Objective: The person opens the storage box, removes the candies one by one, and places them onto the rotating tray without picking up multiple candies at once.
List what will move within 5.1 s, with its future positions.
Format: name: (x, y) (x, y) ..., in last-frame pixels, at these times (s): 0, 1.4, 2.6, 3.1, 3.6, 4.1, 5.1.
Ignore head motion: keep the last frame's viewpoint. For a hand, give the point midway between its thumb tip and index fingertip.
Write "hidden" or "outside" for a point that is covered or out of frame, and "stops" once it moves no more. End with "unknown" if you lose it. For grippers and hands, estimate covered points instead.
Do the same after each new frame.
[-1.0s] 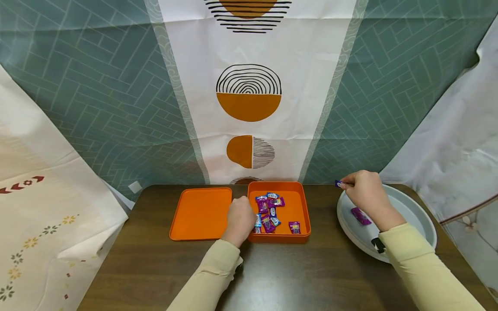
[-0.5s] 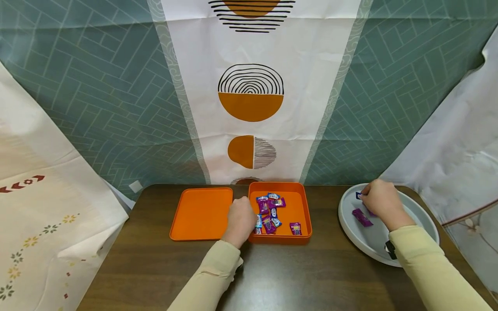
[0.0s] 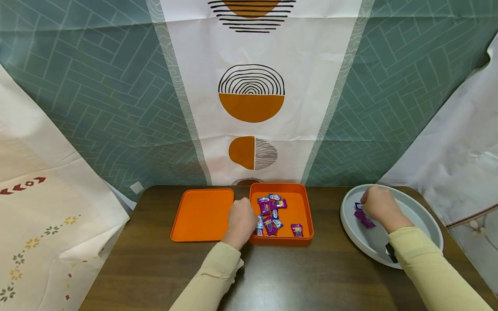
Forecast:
purple wrapped candy: (297, 230) (297, 230) hidden hidden hidden hidden (288, 225)
right hand: (363, 206) (343, 188) (287, 227) stops

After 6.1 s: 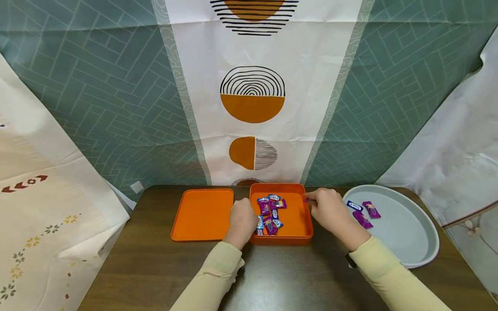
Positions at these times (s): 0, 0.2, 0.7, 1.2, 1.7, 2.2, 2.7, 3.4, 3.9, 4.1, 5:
purple wrapped candy: (307, 200) (321, 203) (345, 201) (350, 207) (348, 217) (350, 220) (351, 222) (350, 221) hidden hidden (355, 226)
right hand: (305, 200) (318, 200) (342, 200) (349, 209) (348, 215) (347, 220) (348, 222) (349, 220) (330, 198) (309, 197) (270, 224)

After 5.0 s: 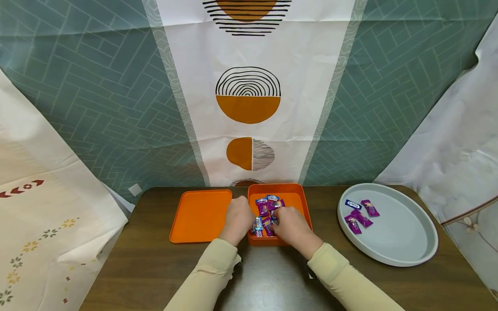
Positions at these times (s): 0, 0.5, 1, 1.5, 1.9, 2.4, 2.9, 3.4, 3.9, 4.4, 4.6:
light blue wrapped candy: (274, 222) hidden hidden hidden hidden (272, 222) (272, 222) (274, 218) (295, 208) (333, 198) (344, 198)
right hand: (269, 224) (268, 228) (271, 223) (271, 225) (270, 227) (268, 226) (268, 225) (271, 218) (292, 207) (329, 197) (340, 198)

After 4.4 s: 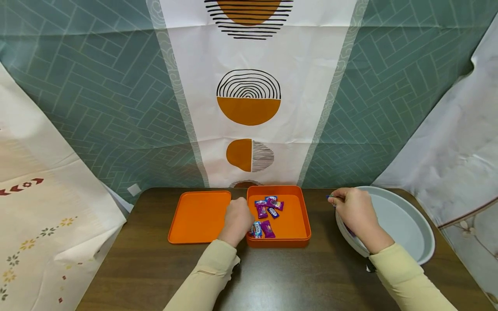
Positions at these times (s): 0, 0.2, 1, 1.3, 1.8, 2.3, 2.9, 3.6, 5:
light blue wrapped candy: (331, 200) (343, 200) (373, 216) (373, 220) (371, 222) (373, 224) stops
right hand: (327, 199) (339, 200) (370, 217) (374, 221) (376, 224) (372, 219) (323, 190) (267, 216) (262, 228)

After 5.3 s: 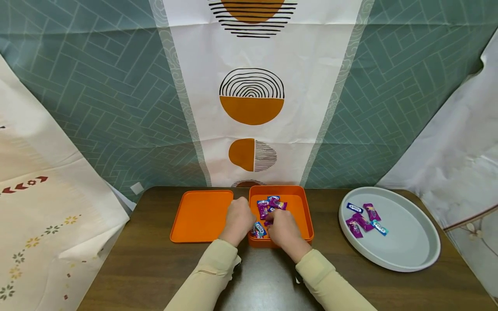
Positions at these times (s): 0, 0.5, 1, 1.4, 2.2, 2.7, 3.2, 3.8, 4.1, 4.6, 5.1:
purple wrapped candy: (268, 223) (271, 224) (280, 219) (307, 210) (365, 213) (375, 237) (371, 243) stops
right hand: (264, 224) (265, 222) (276, 212) (302, 202) (361, 205) (368, 232) (365, 238) (363, 235) (357, 219) (307, 197) (269, 210)

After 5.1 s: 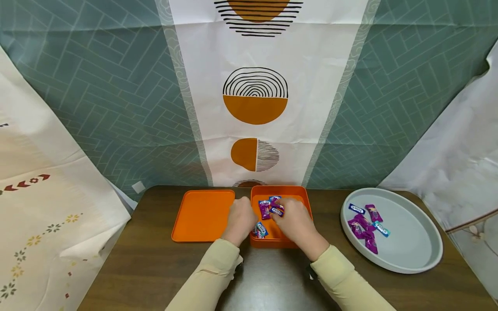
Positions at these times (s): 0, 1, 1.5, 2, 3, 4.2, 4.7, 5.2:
light blue wrapped candy: (261, 230) (260, 227) (260, 227) (260, 226) (270, 223) (352, 201) (381, 223) (384, 235)
right hand: (271, 210) (256, 229) (257, 230) (259, 229) (267, 227) (353, 202) (381, 224) (386, 238)

